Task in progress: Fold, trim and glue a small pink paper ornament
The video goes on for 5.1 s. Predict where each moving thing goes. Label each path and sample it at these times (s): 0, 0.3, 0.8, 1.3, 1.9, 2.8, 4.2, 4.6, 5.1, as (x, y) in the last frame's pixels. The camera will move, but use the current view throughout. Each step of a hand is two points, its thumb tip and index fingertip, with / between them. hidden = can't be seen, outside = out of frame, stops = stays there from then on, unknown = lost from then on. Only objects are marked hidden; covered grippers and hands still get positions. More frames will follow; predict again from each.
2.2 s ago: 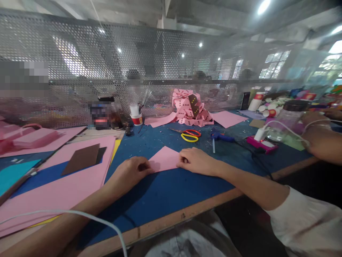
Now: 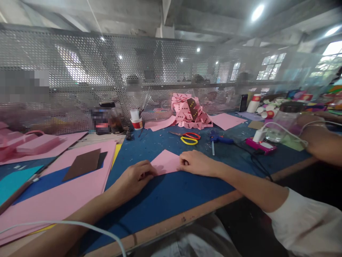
left hand: (152, 175)/(157, 177) (155, 173)/(159, 175) (153, 175)/(161, 176) (160, 181)/(171, 172) (160, 181)/(171, 172) (159, 181)/(169, 172) (163, 182)/(172, 173) stops
right hand: (178, 169)/(184, 166) (178, 169)/(184, 167) (178, 168)/(184, 166) (178, 168)/(181, 167) (182, 169)/(185, 167) (197, 165)/(198, 165) (176, 169)/(175, 168) (174, 171)/(173, 169) (181, 169)/(180, 168)

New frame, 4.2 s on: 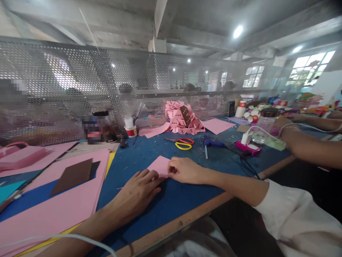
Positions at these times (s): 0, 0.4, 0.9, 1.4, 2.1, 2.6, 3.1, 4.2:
left hand: (160, 188)/(168, 179) (161, 189)/(168, 178) (160, 189)/(166, 181) (160, 188)/(168, 178) (159, 188)/(168, 177) (159, 188)/(168, 176) (160, 188)/(168, 177) (158, 181)/(163, 181)
right hand: (171, 174)/(171, 174) (170, 176)/(169, 174) (177, 174)/(176, 173) (186, 171)/(185, 170) (197, 167)/(195, 168) (200, 165)/(198, 167) (203, 164)/(202, 166) (174, 175)/(172, 175)

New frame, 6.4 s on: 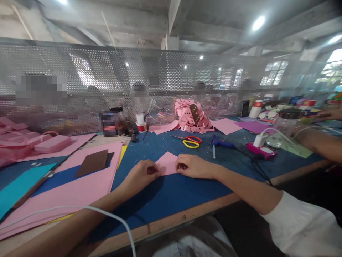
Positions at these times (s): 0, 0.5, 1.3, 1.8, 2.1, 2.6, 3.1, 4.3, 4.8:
left hand: (159, 172)/(158, 173) (161, 173)/(159, 174) (149, 176)/(153, 171) (144, 176)/(144, 172) (143, 176)/(144, 172) (141, 177)/(145, 171) (158, 174)/(158, 177) (158, 172)/(156, 175) (158, 171)/(155, 173)

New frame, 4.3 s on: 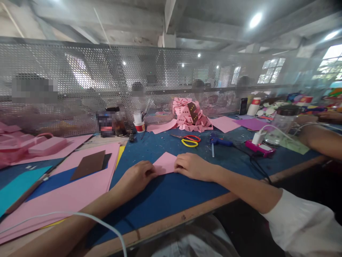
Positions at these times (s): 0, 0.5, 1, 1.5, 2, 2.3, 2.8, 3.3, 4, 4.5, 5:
left hand: (157, 173)/(154, 175) (156, 172)/(153, 174) (154, 173)/(150, 174) (148, 175)/(145, 175) (147, 176)/(144, 176) (148, 175)/(143, 175) (144, 175)/(139, 175) (144, 176)/(151, 176) (153, 178)/(164, 174) (153, 177)/(166, 172) (153, 178)/(167, 173)
right hand: (175, 171)/(177, 170) (175, 169)/(180, 168) (177, 169)/(183, 167) (178, 169)/(185, 166) (180, 168)/(185, 166) (184, 167)/(189, 166) (189, 166)/(195, 165) (195, 165)/(199, 163) (195, 165)/(199, 163) (194, 165)/(198, 163) (181, 163)/(182, 163)

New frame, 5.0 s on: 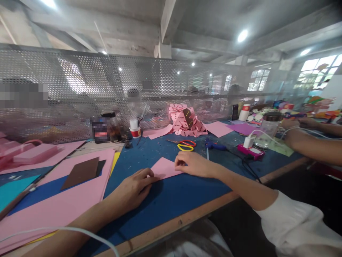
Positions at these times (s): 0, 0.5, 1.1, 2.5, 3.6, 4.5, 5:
left hand: (150, 183)/(164, 178) (149, 184)/(161, 180) (148, 185)/(163, 180) (157, 175)/(160, 176) stops
right hand: (177, 168)/(178, 168) (170, 177)/(169, 176) (166, 177)/(165, 177) stops

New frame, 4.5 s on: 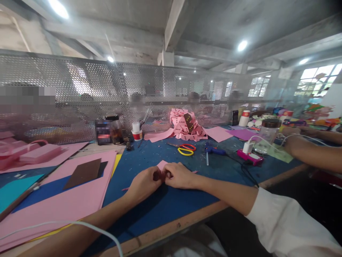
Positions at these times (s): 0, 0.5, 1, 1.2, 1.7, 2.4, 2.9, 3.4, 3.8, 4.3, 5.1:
left hand: (160, 178)/(160, 179) (158, 179)/(161, 179) (157, 179)/(160, 180) (156, 180)/(159, 180) (154, 181)/(155, 181) (156, 178)/(154, 180) (153, 180)/(155, 181) (155, 181)/(155, 181) (152, 182)/(155, 181) (150, 182)/(152, 181) (153, 179)/(153, 179)
right hand: (167, 180)/(165, 177) (167, 180)/(165, 178) (168, 180)/(167, 177) (168, 180)/(168, 177) (171, 179)/(171, 177) (170, 176)/(170, 176) (171, 177)/(171, 175) (173, 178)/(171, 177) (174, 178)/(171, 177) stops

